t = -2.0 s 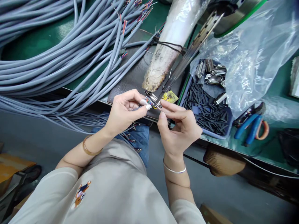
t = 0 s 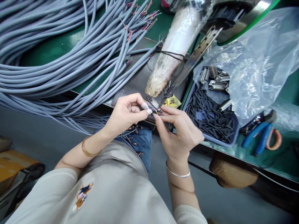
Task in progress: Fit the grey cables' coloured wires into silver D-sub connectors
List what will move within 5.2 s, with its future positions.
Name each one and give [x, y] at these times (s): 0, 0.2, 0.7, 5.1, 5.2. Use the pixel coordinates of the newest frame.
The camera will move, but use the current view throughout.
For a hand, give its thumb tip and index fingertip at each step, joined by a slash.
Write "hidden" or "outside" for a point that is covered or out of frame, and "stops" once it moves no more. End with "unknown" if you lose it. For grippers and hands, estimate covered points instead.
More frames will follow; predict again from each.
grey cable with coloured wires: [147, 108] [148, 113] [149, 129] hidden hidden
silver D-sub connector: [154, 105] [155, 110] [162, 126] hidden hidden
thin silver solder wire: [168, 90] [168, 103] [165, 117] [196, 125] [186, 118]
left hand: [156, 114]/[144, 110] [157, 120]/[145, 115] [161, 131]/[150, 127] [151, 128]/[148, 124] [155, 129]/[152, 124]
right hand: [155, 115]/[157, 119] [156, 119]/[159, 124] [156, 129]/[160, 135] [201, 164]/[181, 142] [187, 146]/[176, 138]

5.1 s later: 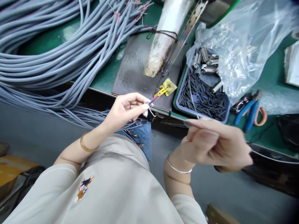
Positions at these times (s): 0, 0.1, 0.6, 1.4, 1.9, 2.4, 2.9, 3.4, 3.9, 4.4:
thin silver solder wire: [191, 96] [182, 91] [174, 82] [174, 84] [172, 91] [165, 97] [168, 98] [169, 84] stops
left hand: [151, 106]/[147, 105] [155, 107]/[152, 104] [158, 108]/[151, 110] [156, 109]/[151, 111] [153, 110]/[152, 110] [159, 107]/[151, 115] [155, 106]/[150, 115] [160, 109]/[149, 112] [158, 112]/[151, 114] [155, 114]/[153, 115]
right hand: [197, 126]/[179, 118] [184, 116]/[174, 113] [155, 106]/[155, 107] [155, 107]/[153, 106] [160, 105]/[157, 109] [155, 105]/[154, 109] [159, 107]/[158, 113] [156, 106]/[156, 108] [153, 109]/[155, 112] [155, 107]/[155, 109]

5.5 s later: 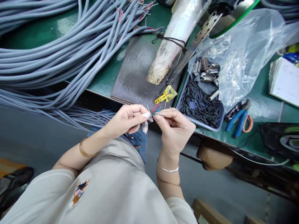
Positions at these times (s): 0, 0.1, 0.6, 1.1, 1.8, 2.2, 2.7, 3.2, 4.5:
thin silver solder wire: [167, 96] [167, 97] [167, 97] [168, 96] [170, 95] hidden hidden hidden [177, 93]
left hand: [156, 116]/[146, 121] [156, 114]/[146, 119] [158, 116]/[147, 121] [155, 116]/[146, 122] [158, 120]/[149, 121] [153, 119]/[152, 119] [152, 119]/[151, 119] [154, 123]/[153, 123] [164, 117]/[148, 119]
right hand: [153, 114]/[154, 117] [154, 114]/[155, 116] [159, 111]/[156, 116] [156, 111]/[154, 115] [161, 111]/[159, 112] [160, 118]/[160, 119] [159, 118]/[158, 119] [159, 120]/[161, 120] [182, 111]/[173, 113]

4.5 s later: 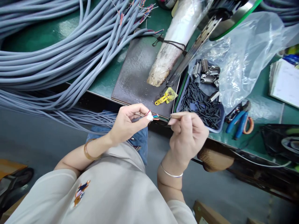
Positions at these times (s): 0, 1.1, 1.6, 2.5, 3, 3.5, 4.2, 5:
grey cable with coloured wires: [149, 116] [151, 124] [150, 120] [132, 110] [126, 106] [135, 111] [148, 116] [115, 128]
silver D-sub connector: hidden hidden hidden hidden hidden hidden [190, 117] [179, 117]
thin silver solder wire: [177, 95] [169, 99] [172, 99] hidden hidden hidden [192, 89] [179, 94]
left hand: [164, 119]/[149, 121] [162, 132]/[147, 127] [164, 127]/[147, 125] [137, 114]/[130, 116] [130, 106]/[125, 108] [139, 112]/[133, 112] [156, 118]/[146, 119] [116, 127]/[115, 127]
right hand: [182, 112]/[173, 114] [177, 118]/[170, 121] [155, 123]/[152, 126] [218, 96]/[221, 98] [203, 87]/[203, 90] [203, 82]/[204, 83] [195, 123]/[201, 132] [181, 124]/[186, 123]

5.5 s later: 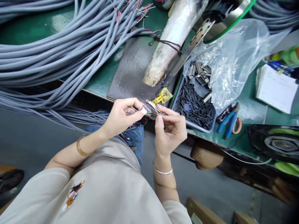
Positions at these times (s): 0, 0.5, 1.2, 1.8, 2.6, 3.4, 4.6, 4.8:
grey cable with coloured wires: [143, 110] [148, 104] [148, 103] [148, 103] [148, 102] stops
silver D-sub connector: [153, 108] [157, 104] [157, 102] [156, 102] [156, 102] [156, 100] stops
thin silver solder wire: [164, 100] [168, 91] [168, 88] [165, 94] [166, 89] [164, 91] stops
left hand: [149, 113]/[142, 116] [151, 105]/[147, 109] [151, 105]/[147, 108] [151, 106]/[147, 108] [152, 103]/[146, 108] [152, 103]/[146, 107] stops
right hand: [157, 117]/[158, 119] [160, 113]/[162, 117] [157, 113]/[159, 116] [157, 112]/[159, 115] [155, 112]/[157, 116] [157, 110]/[159, 112] stops

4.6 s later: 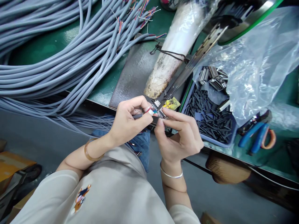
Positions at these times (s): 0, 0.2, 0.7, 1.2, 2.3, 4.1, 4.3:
grey cable with coloured wires: [150, 112] [150, 112] [144, 115] [147, 117] [149, 113] stops
silver D-sub connector: [158, 109] [159, 109] [159, 109] [158, 117] [157, 110] stops
thin silver solder wire: [166, 101] [167, 100] [166, 98] hidden [174, 105] hidden [174, 103]
left hand: [155, 113]/[147, 117] [154, 115]/[147, 118] [153, 115]/[147, 119] [153, 120]/[144, 121] stops

